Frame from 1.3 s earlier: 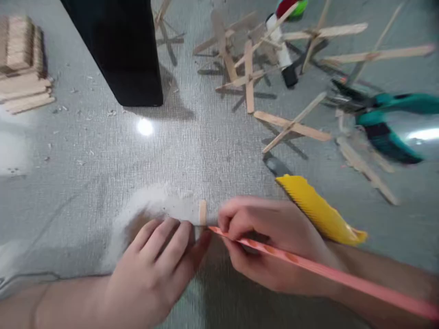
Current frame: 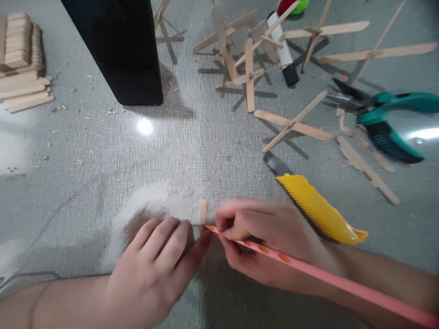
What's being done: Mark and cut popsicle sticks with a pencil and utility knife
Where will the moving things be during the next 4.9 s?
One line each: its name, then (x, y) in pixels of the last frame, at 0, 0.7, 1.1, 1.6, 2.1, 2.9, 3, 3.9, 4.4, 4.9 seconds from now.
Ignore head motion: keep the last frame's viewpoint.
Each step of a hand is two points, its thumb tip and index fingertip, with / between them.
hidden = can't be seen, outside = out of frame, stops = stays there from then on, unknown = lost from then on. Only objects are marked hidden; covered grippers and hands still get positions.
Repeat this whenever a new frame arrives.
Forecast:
pink pencil: (305, 268) (308, 257) (309, 262) (318, 266) (317, 264) (313, 262) (313, 263) (310, 275) stops
clear triangular ruler: (195, 234) (196, 234) (196, 234) (197, 243) stops
left hand: (183, 255)/(206, 236) (183, 255)/(208, 234) (184, 255)/(208, 237) (190, 262)/(199, 252) (188, 260)/(200, 246) (190, 261)/(203, 246) stops
right hand: (228, 232)/(238, 250) (228, 230)/(243, 245) (226, 230)/(234, 244) (228, 231)/(226, 241) (228, 230)/(227, 242) (229, 232)/(230, 243) (228, 231)/(230, 243) (226, 240)/(236, 255) stops

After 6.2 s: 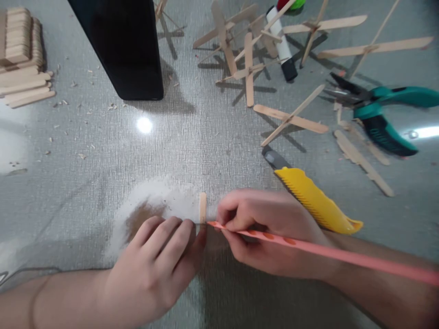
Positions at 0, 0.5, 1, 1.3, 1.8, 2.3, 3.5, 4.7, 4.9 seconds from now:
pink pencil: (309, 247) (263, 268) (263, 268) (262, 268) (262, 267) (263, 269) (299, 258) (304, 248) (311, 252)
clear triangular ruler: (197, 232) (188, 219) (190, 211) (189, 209) (189, 208) (189, 207) (189, 206) stops
left hand: (189, 249)/(202, 235) (191, 254)/(205, 239) (187, 236)/(194, 231) (185, 234)/(194, 229) (183, 230)/(194, 222) (182, 229)/(193, 222) (180, 232)/(194, 220) (182, 230)/(194, 221) (181, 229)/(190, 219)
right hand: (226, 227)/(239, 240) (225, 219)/(204, 213) (223, 216)/(199, 204) (224, 216)/(199, 203) (223, 215)/(200, 203) (223, 215)/(199, 206) (221, 223)/(229, 233) (221, 222)/(234, 234) (224, 224)/(235, 234)

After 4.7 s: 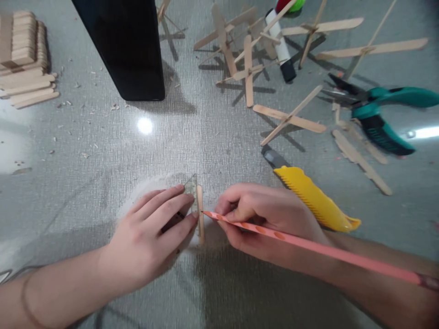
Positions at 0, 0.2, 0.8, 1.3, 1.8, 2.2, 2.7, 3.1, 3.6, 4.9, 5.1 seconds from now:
pink pencil: (302, 243) (308, 246) (311, 272) (222, 162) (198, 160) (210, 167) stops
yellow utility knife: (310, 194) (310, 194) (310, 194) (310, 194) (310, 194) (280, 179) (309, 203) (300, 194) (301, 245) (273, 243) (274, 245)
wooden popsicle stick: (201, 215) (201, 215) (198, 217) (204, 217) (201, 211) (201, 211) (201, 211) (201, 211) (201, 211) (209, 209) (210, 209)
clear triangular ruler: (189, 205) (188, 203) (183, 192) (178, 208) hidden hidden hidden hidden (172, 188) (171, 183) (172, 181)
left hand: (183, 228)/(194, 219) (182, 226)/(191, 217) (188, 229)/(196, 214) (186, 225)/(190, 195) (163, 216)/(174, 209) (169, 212)/(181, 203) (181, 227)/(193, 212) (181, 230)/(193, 216) (183, 226)/(194, 211) (186, 225)/(195, 202) (185, 223)/(195, 202)
right hand: (222, 219)/(234, 230) (224, 221)/(235, 230) (235, 212)/(236, 228) (227, 203)/(234, 174) (234, 198)/(216, 188) (298, 204)/(295, 197) (368, 230)/(306, 192) (347, 188)/(260, 155) (260, 216)/(264, 231) (236, 221)/(224, 220) (236, 223)/(225, 223)

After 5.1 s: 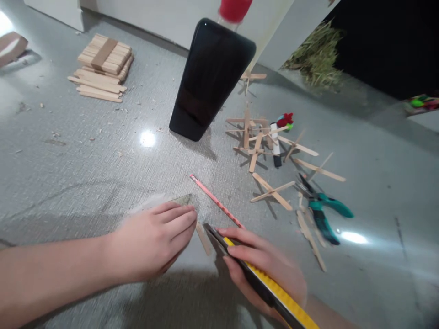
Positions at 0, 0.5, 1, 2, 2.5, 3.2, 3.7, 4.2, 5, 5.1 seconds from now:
yellow utility knife: (261, 279) (251, 283) (255, 279) (251, 279) (250, 278) (245, 280) (246, 279) (252, 279) stops
right hand: (230, 255)/(226, 251) (222, 252)/(215, 248) (226, 249)/(214, 244) (224, 250)/(211, 244) (222, 249)/(211, 243) (220, 250)/(210, 248) (222, 251)/(210, 243) (238, 269)/(218, 244) (236, 262)/(220, 249) (235, 260)/(219, 247)

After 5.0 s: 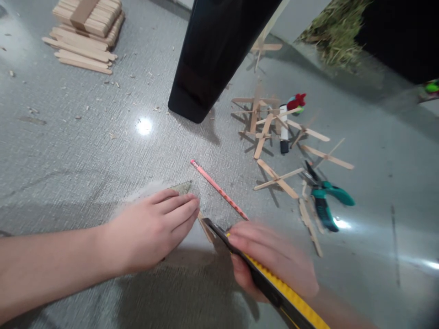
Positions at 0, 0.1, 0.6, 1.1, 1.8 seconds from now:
yellow utility knife: (264, 276) (262, 276) (260, 274) (258, 274) (250, 277)
right hand: (237, 250)/(222, 239) (237, 249)/(221, 237) (233, 247)/(222, 238) (234, 248)/(221, 241) (228, 248)/(218, 241)

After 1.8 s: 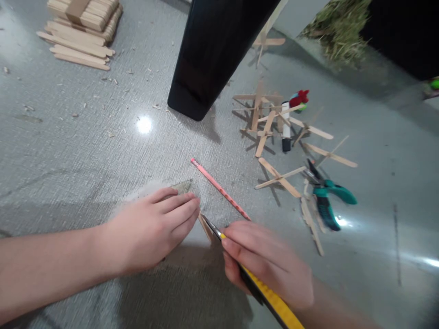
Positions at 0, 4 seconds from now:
left hand: (182, 229)/(199, 213) (191, 231)/(197, 215)

